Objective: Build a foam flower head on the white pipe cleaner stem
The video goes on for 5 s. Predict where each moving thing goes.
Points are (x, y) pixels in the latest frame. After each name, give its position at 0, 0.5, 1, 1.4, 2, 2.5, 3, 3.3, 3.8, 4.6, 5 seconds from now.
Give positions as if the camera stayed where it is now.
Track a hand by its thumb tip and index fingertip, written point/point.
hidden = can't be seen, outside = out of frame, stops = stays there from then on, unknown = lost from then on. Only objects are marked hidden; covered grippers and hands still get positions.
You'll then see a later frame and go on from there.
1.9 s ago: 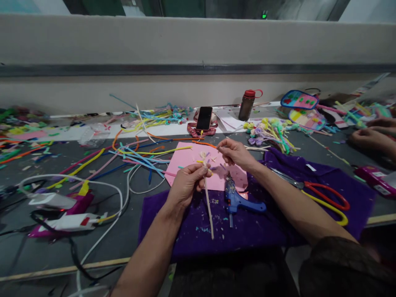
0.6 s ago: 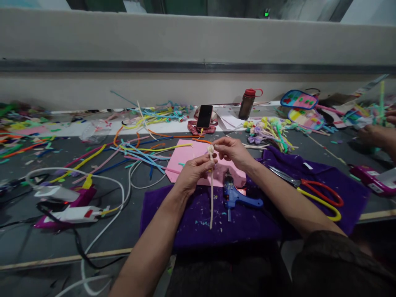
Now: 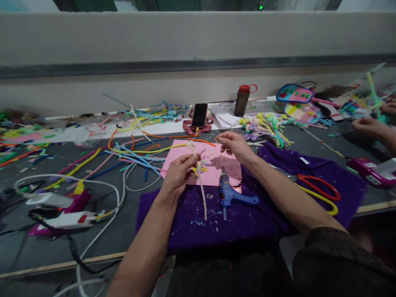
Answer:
white pipe cleaner stem with flower head: (201, 181) (204, 183) (204, 184) (199, 180) (198, 178) (198, 185) (180, 199) (195, 197) (195, 193) (197, 194) (199, 195)
left hand: (198, 157)/(200, 156) (204, 158)/(206, 158) (204, 158)/(206, 159) (196, 156)/(198, 156) (194, 158)/(197, 158) (201, 163)/(204, 164) (190, 162)/(194, 165) (200, 163)/(202, 167) (201, 163)/(202, 170) (205, 166)/(205, 173) (206, 166)/(207, 171)
right hand: (219, 140)/(217, 140) (206, 154)/(204, 154) (207, 155)/(203, 154) (208, 159)/(207, 161) (215, 143)/(209, 144) (207, 153)/(202, 156) (205, 156)/(207, 159) (204, 156)/(206, 158) (203, 161)/(204, 164) (206, 165)/(207, 169) (232, 194)/(232, 184)

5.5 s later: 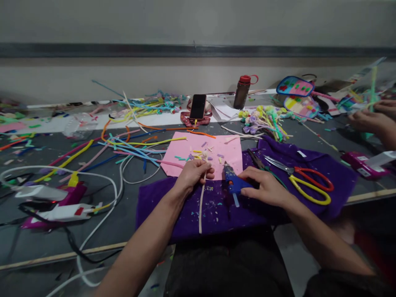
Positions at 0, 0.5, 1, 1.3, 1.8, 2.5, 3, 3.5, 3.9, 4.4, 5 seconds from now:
white pipe cleaner stem with flower head: (202, 192) (202, 190) (202, 195) (203, 195) (202, 196) (202, 195) (201, 194) (200, 195) (201, 198) (184, 202) (182, 201)
blue hot glue gun: (236, 184) (258, 154) (244, 167) (243, 167) (243, 166) (243, 167) (244, 171) (230, 178) stops
left hand: (214, 165)/(212, 170) (212, 160)/(210, 166) (213, 163)/(211, 171) (214, 164)/(213, 173) (215, 165)/(212, 173) (213, 164)/(211, 173) (212, 163)/(208, 172) (209, 162)/(208, 171) (214, 167)/(211, 176) (211, 165)/(214, 172) (214, 169)/(216, 177)
right hand: (243, 191)/(238, 182) (263, 163)/(248, 164) (245, 180)/(239, 190) (246, 181)/(246, 196) (245, 179)/(240, 189) (246, 180)/(245, 195) (248, 184)/(246, 196) (238, 188)/(236, 175) (223, 169)/(219, 167) (227, 152)/(223, 153) (227, 159)/(225, 162)

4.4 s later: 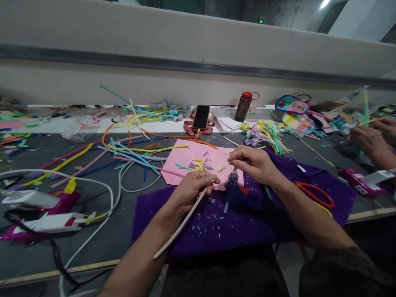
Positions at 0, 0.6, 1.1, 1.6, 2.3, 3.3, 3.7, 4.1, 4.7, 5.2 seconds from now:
white pipe cleaner stem with flower head: (189, 214) (187, 213) (188, 212) (187, 213) (188, 209) (210, 196) (220, 190) (229, 189) (226, 193) (223, 186)
left hand: (218, 176)/(219, 183) (220, 180)/(221, 189) (220, 181)/(220, 191) (220, 181)/(221, 190) (214, 171)/(218, 179) (191, 161)/(200, 163) (180, 157)/(183, 156) (192, 161)/(193, 159) (206, 172)/(195, 173) (212, 174)/(208, 173)
right hand: (234, 164)/(230, 165) (233, 171)/(232, 174) (231, 173)/(229, 174) (230, 174)/(228, 176) (241, 158)/(232, 155) (197, 174)/(199, 181) (211, 171)/(212, 179) (218, 169)/(219, 177) (214, 177)/(217, 185) (214, 172)/(216, 179)

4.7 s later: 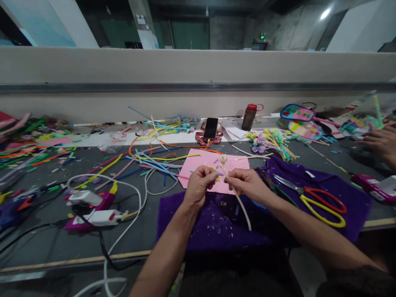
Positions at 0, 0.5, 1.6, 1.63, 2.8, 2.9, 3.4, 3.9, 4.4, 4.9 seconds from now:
white pipe cleaner stem with flower head: (236, 193) (234, 187) (238, 197) (236, 198) (210, 190) (206, 201) (221, 204) (230, 203) (228, 203) (226, 202)
left hand: (219, 175)/(210, 176) (224, 177)/(220, 177) (222, 173)/(220, 175) (222, 172)/(220, 175) (199, 164)/(200, 166) (202, 165)/(203, 167) (214, 170)/(216, 173) (221, 172)/(222, 179) (224, 172)/(223, 180) (224, 173)/(224, 179)
right hand: (226, 180)/(228, 187) (226, 175)/(228, 181) (229, 187)/(232, 195) (229, 189)/(231, 196) (224, 165)/(222, 164) (223, 165)/(222, 165) (227, 164)/(224, 162) (226, 171)/(225, 171) stops

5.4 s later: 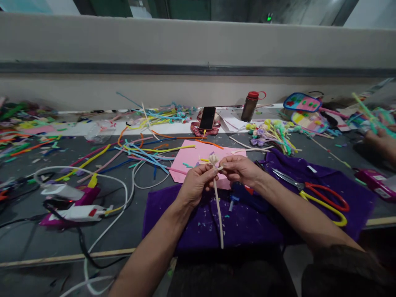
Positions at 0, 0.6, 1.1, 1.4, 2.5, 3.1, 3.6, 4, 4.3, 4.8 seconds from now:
white pipe cleaner stem with flower head: (218, 200) (229, 207) (230, 208) (226, 200) (223, 202) (223, 202) (224, 201) (223, 201) (223, 201) (216, 202)
blue hot glue gun: (239, 192) (241, 189) (281, 171) (258, 182) (247, 179) (248, 180) (248, 179) (246, 182) (245, 183) (252, 184)
left hand: (219, 168)/(218, 174) (225, 173)/(223, 177) (226, 174)/(225, 179) (222, 169)/(222, 178) (219, 169)/(219, 177) (219, 169)/(218, 177) (219, 168)/(218, 177) (219, 169)/(219, 177) (219, 169)/(218, 177) (217, 169)/(215, 177)
right hand: (221, 166)/(223, 170) (249, 205)/(249, 189) (279, 186)/(269, 177) (261, 200)/(251, 195) (253, 197)/(250, 212) (252, 198)/(247, 207) (252, 198)/(249, 208) (252, 200)/(249, 210) (250, 202)/(247, 210) (257, 199)/(253, 187)

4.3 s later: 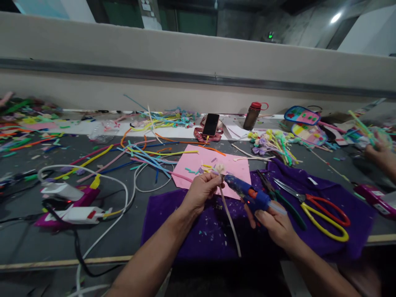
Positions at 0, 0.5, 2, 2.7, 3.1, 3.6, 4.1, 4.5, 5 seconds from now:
white pipe cleaner stem with flower head: (227, 210) (221, 210) (196, 219) (196, 222) (196, 222) (196, 222) (201, 219) (202, 217) (207, 210)
blue hot glue gun: (249, 192) (257, 193) (245, 201) stops
left hand: (224, 176)/(223, 185) (222, 176)/(219, 184) (231, 191)/(229, 199) (232, 193)/(229, 199) (231, 193)/(229, 199) (230, 194)/(229, 200) (228, 185)/(228, 192) (219, 175)/(223, 178) (218, 174)/(224, 174)
right hand: (255, 212)/(252, 220) (261, 209)/(257, 196) (244, 185)/(240, 187) (242, 186)/(239, 189) (242, 186)/(240, 187) (242, 186)/(240, 189) (254, 178)/(245, 171) (223, 191)/(219, 196) (214, 184)/(216, 192)

